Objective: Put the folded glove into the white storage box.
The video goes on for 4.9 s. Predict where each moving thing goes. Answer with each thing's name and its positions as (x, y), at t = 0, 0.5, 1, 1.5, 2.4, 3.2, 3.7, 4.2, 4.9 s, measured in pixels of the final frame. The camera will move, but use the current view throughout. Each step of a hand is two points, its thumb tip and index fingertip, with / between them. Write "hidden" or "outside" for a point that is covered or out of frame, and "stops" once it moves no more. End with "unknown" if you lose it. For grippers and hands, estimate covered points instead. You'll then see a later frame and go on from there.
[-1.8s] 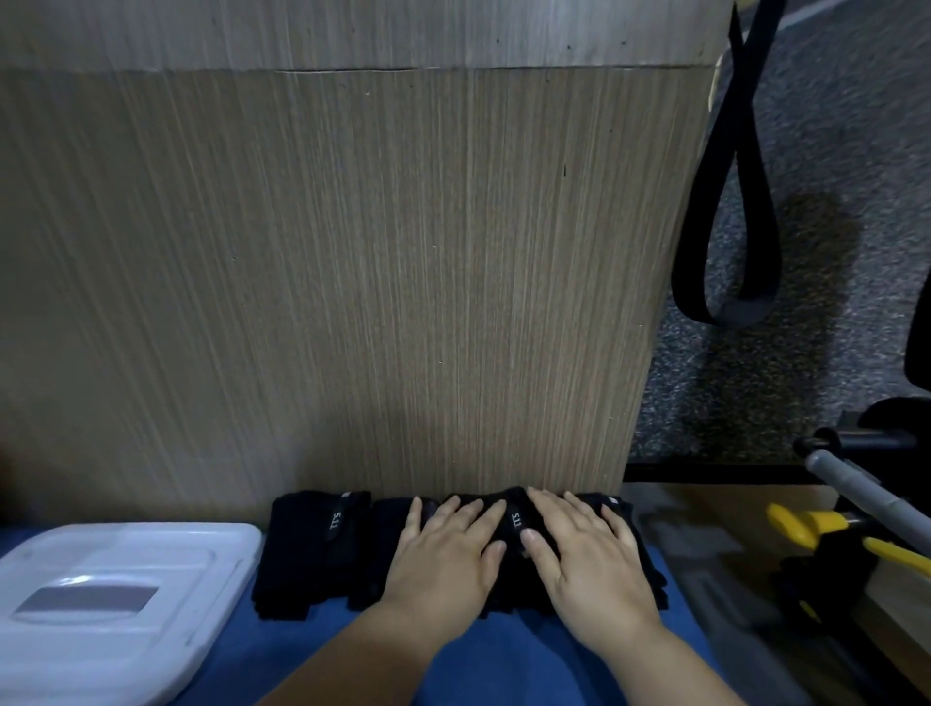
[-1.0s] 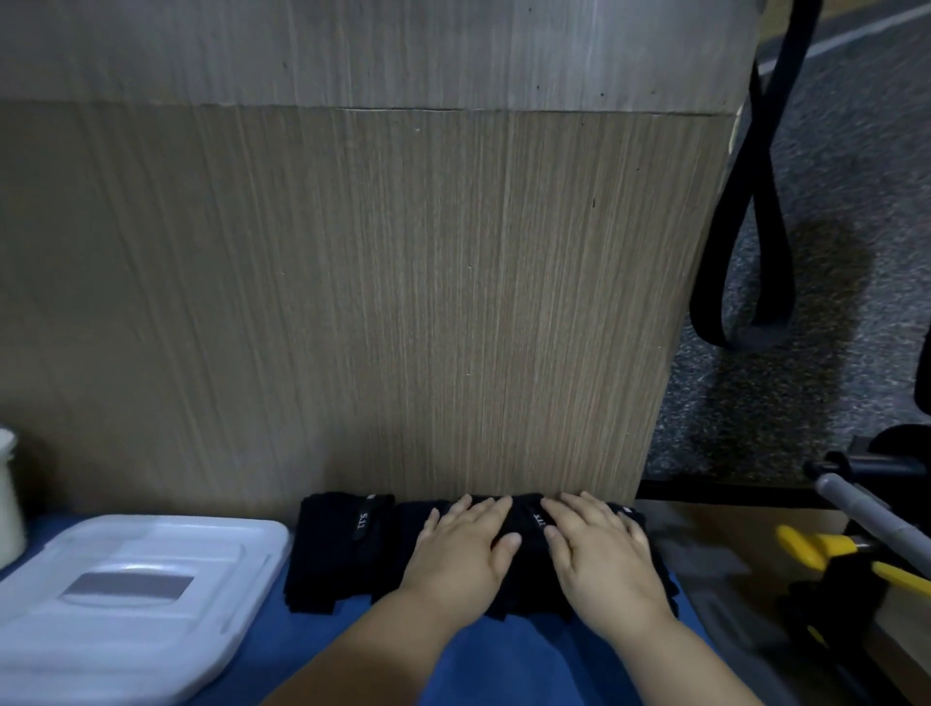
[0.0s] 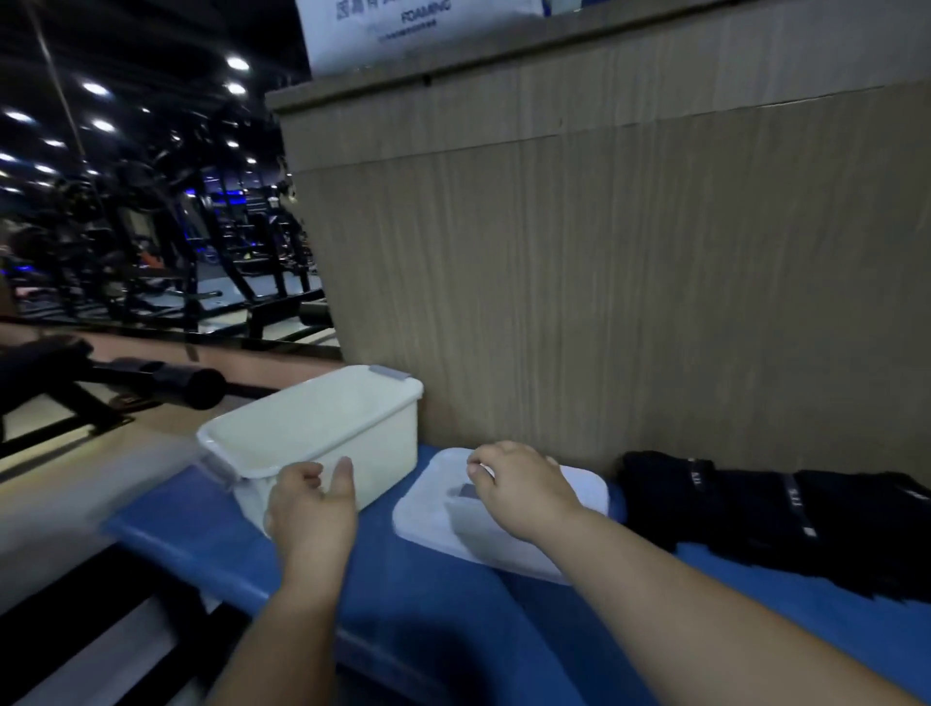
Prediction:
white plastic storage box: (317, 441) (320, 446) (362, 443) (473, 476) stops
left hand: (338, 458)/(319, 472) (260, 461)/(217, 485) (271, 507)/(259, 505) (382, 557)/(360, 508) (397, 565)/(363, 533) (409, 563)/(350, 563) (437, 559)/(378, 593) (600, 522)/(581, 524) (681, 486)/(628, 486)
right hand: (476, 459)/(469, 466) (374, 437)/(380, 421) (466, 400)/(482, 382) (604, 460)/(606, 444) (607, 457)/(612, 480) (606, 471)/(605, 484) (636, 504)/(640, 534) (686, 510)/(689, 517) (707, 509)/(700, 489)

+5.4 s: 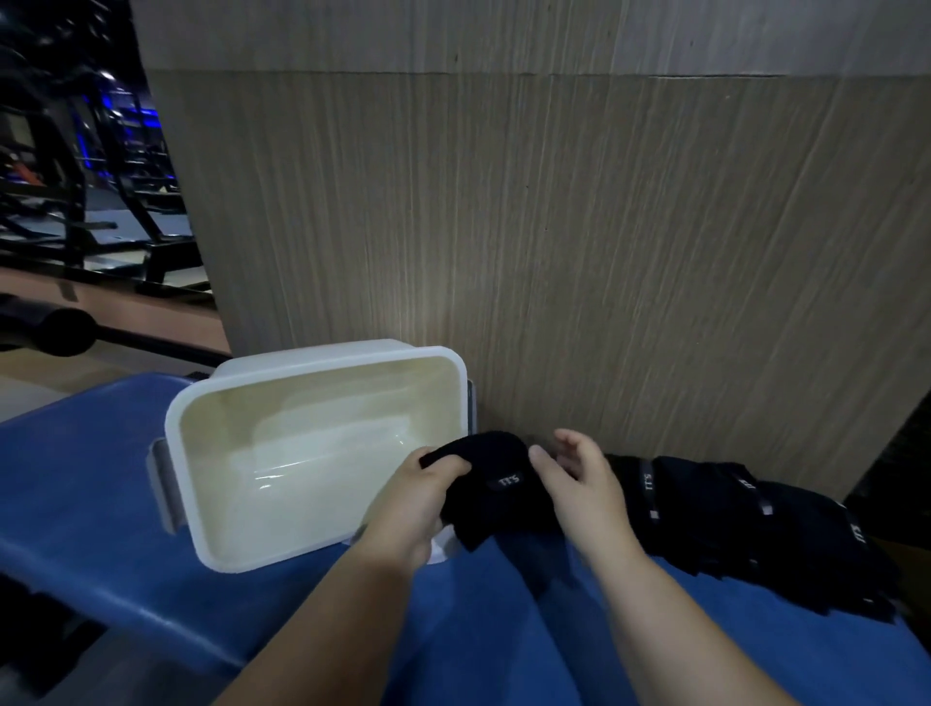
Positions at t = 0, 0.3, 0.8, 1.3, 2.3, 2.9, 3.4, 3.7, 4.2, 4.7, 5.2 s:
folded black glove: (490, 485) (407, 492) (362, 485) (359, 475) (358, 461) (359, 452) (357, 452) (366, 451) stops
folded black glove: hidden (529, 481) (529, 481) (529, 481) (529, 481) (529, 481) (529, 481) (529, 481) (529, 481) (527, 481) (428, 518)
left hand: (466, 465)/(467, 458) (390, 476)/(389, 469) (346, 464)/(331, 476) (365, 480)/(362, 470) (359, 482)/(359, 442) (361, 472)/(359, 436) (355, 479)/(350, 430) (390, 490)/(383, 445) (511, 494)/(501, 500) (513, 490)/(505, 493) (384, 503)/(395, 492)
right hand: (531, 446)/(549, 426) (425, 467)/(427, 457) (384, 456)/(391, 457) (378, 447)/(401, 422) (390, 498)/(369, 443) (377, 469)/(369, 434) (387, 468)/(377, 418) (468, 502)/(456, 497) (553, 544)/(539, 491) (553, 521)/(541, 495) (457, 482)/(460, 485)

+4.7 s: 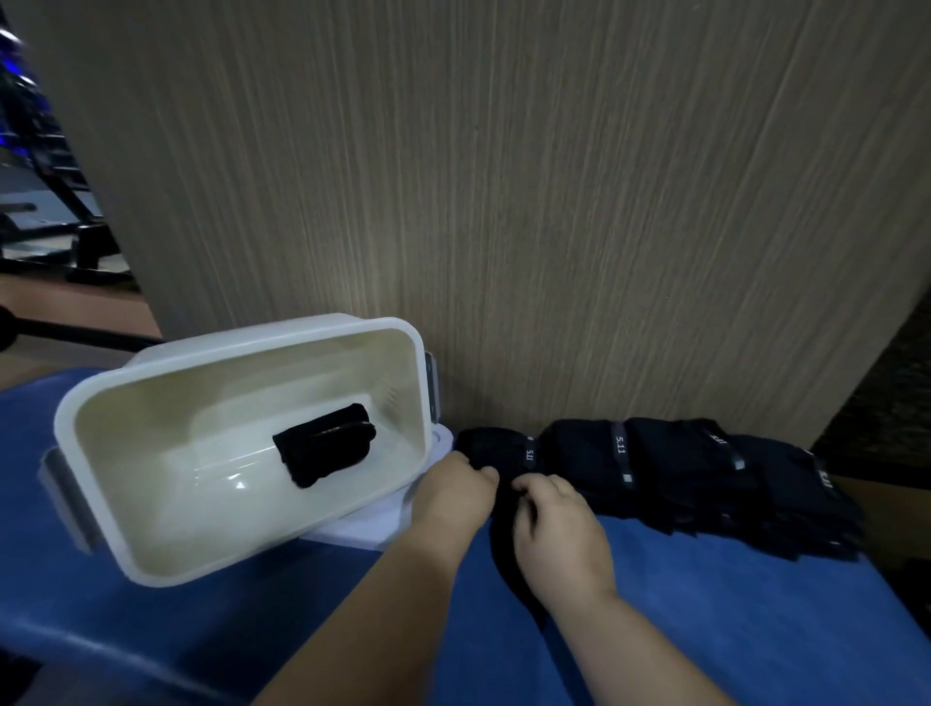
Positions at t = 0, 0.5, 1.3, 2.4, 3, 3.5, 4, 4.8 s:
folded black glove: (324, 444) (324, 444) (324, 444) (315, 439) (320, 444) (321, 438) (335, 436) (348, 439)
folded black glove: (498, 454) (393, 503) (259, 455) (235, 463) (229, 462) (237, 455) (249, 460) (254, 465)
left hand: (482, 466)/(473, 470) (340, 493)/(353, 480) (234, 456)/(168, 439) (292, 463)/(285, 419) (253, 468)/(267, 433) (274, 466)/(277, 428) (291, 473)/(293, 434) (324, 461)/(318, 425)
right hand: (525, 495)/(512, 469) (419, 465)/(425, 466) (264, 446)/(268, 452) (309, 470)/(300, 433) (309, 473)/(306, 436) (319, 459)/(311, 434) (334, 460)/(318, 431) (357, 455)/(350, 416)

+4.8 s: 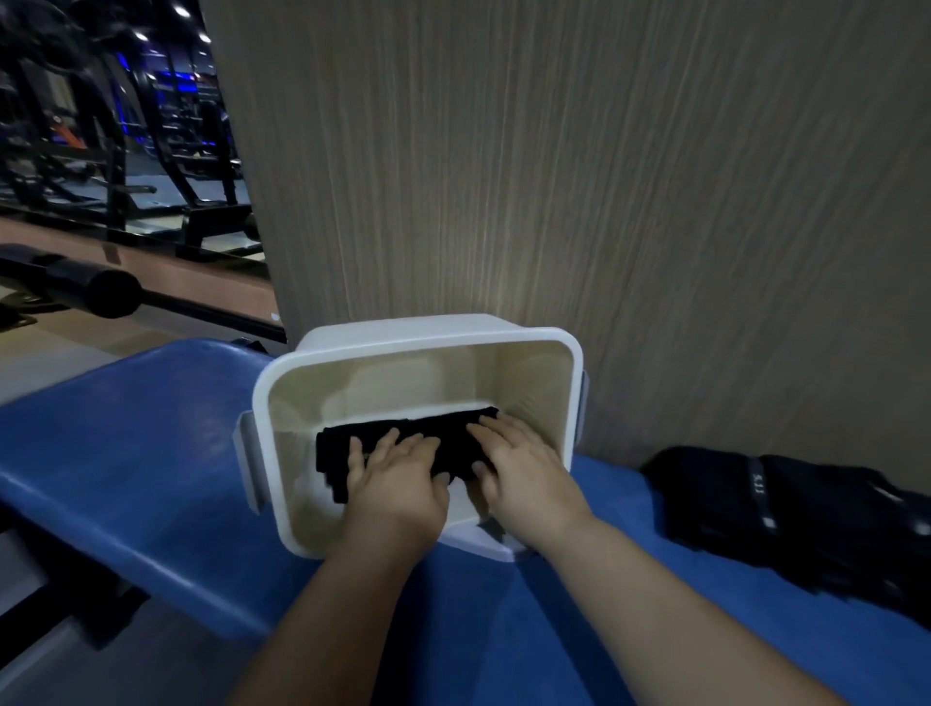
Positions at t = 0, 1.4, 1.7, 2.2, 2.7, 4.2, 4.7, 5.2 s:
folded black glove: (716, 496) (739, 478) (723, 495) (545, 515) (467, 446) (453, 417) (457, 422) (459, 425)
left hand: (443, 458)/(435, 420) (722, 486)/(686, 475) (683, 472)/(663, 471) (507, 492)/(511, 481) (442, 419)/(416, 412) (438, 417)/(422, 407) (441, 421)/(439, 400) (444, 427)/(436, 404)
right hand: (474, 456)/(467, 416) (781, 532)/(767, 493) (776, 501)/(792, 476) (563, 486)/(536, 485) (484, 418)/(504, 419) (465, 416)/(474, 402) (468, 424)/(473, 404) (467, 429)/(468, 408)

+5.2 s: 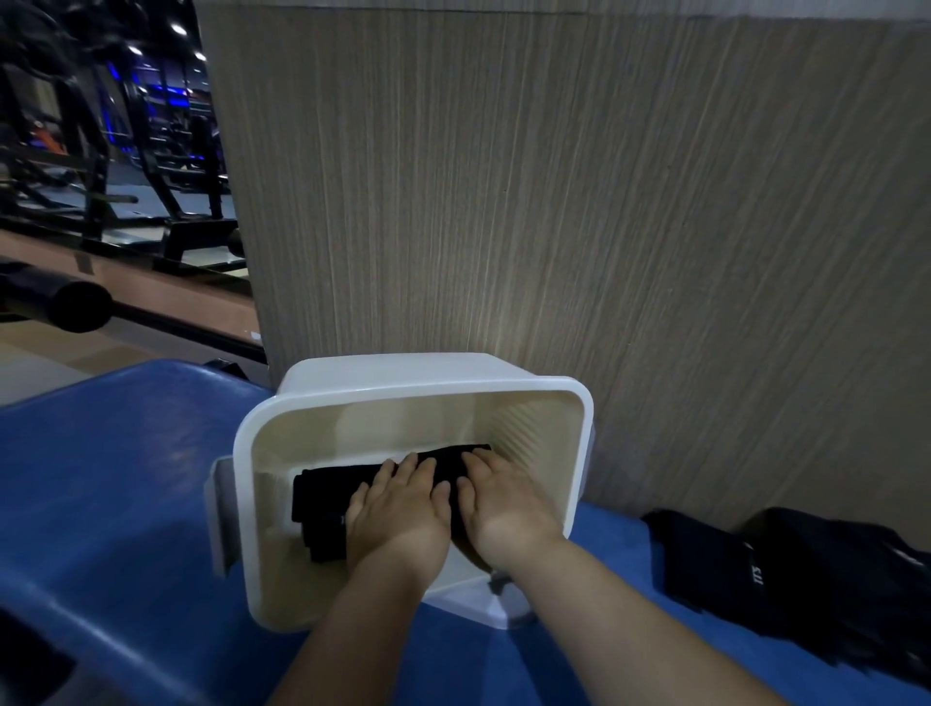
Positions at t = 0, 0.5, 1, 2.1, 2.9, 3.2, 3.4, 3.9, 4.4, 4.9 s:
folded black glove: (454, 469) (451, 463) (482, 479) (482, 479) (482, 479) (482, 479) (482, 479) (482, 479) (455, 463) (451, 471)
folded black glove: (710, 566) (710, 566) (710, 566) (692, 566) (493, 570) (428, 521) (398, 485) (371, 473) (357, 471) (354, 477)
left hand: (438, 471)/(429, 443) (435, 465)/(427, 436) (517, 528)/(506, 496) (688, 573)/(675, 570) (455, 538)/(473, 521) (383, 486)/(392, 481) (375, 468)/(366, 446) (348, 473)/(305, 438) (374, 472)/(384, 417) (412, 493)/(396, 454)
right hand: (462, 473)/(462, 448) (457, 458)/(460, 435) (613, 561)/(594, 540) (756, 600)/(743, 571) (529, 549)/(508, 528) (446, 481)/(439, 493) (412, 436)/(418, 448) (393, 429)/(413, 453) (404, 439)/(425, 441) (437, 474)/(451, 438)

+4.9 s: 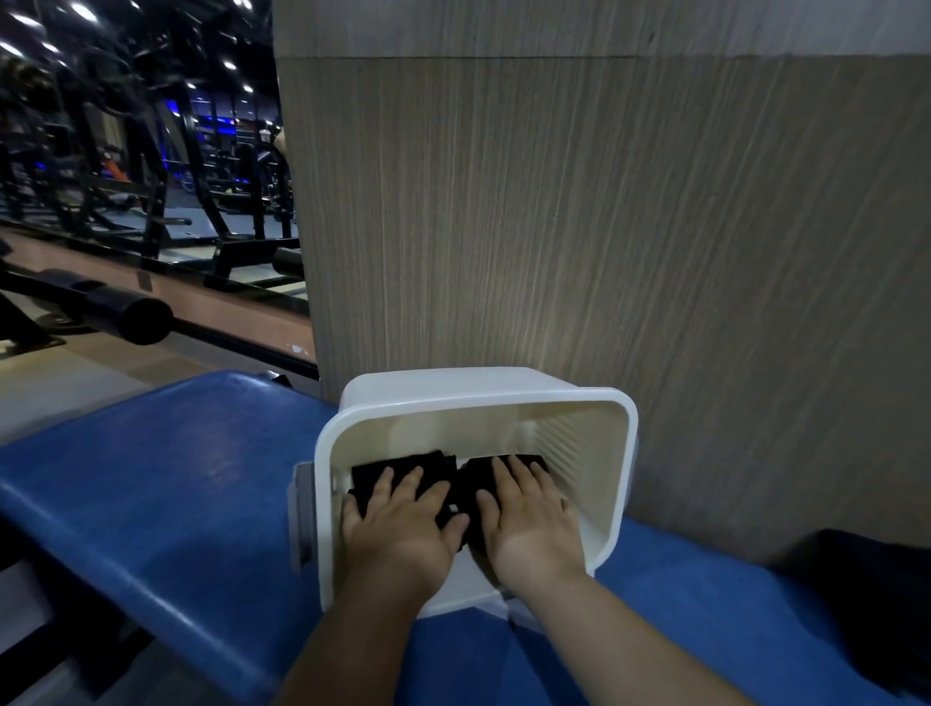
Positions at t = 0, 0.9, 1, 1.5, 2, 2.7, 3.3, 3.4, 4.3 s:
folded black glove: (880, 594) (880, 594) (880, 594) (880, 594) (879, 577) (849, 514) (667, 609) (629, 603) (508, 466)
left hand: (463, 501)/(446, 463) (490, 497)/(477, 469) (523, 516)/(512, 490) (834, 650)/(819, 642) outside/(909, 630) (902, 545)/(892, 536) (660, 592)/(675, 575) (619, 587)/(636, 573) (475, 445)/(454, 433)
right hand: (485, 484)/(497, 450) (543, 518)/(528, 481) (599, 554)/(578, 521) (920, 690)/(897, 639) outside outside (751, 587)/(699, 580) (690, 587)/(653, 574) (535, 429)/(536, 433)

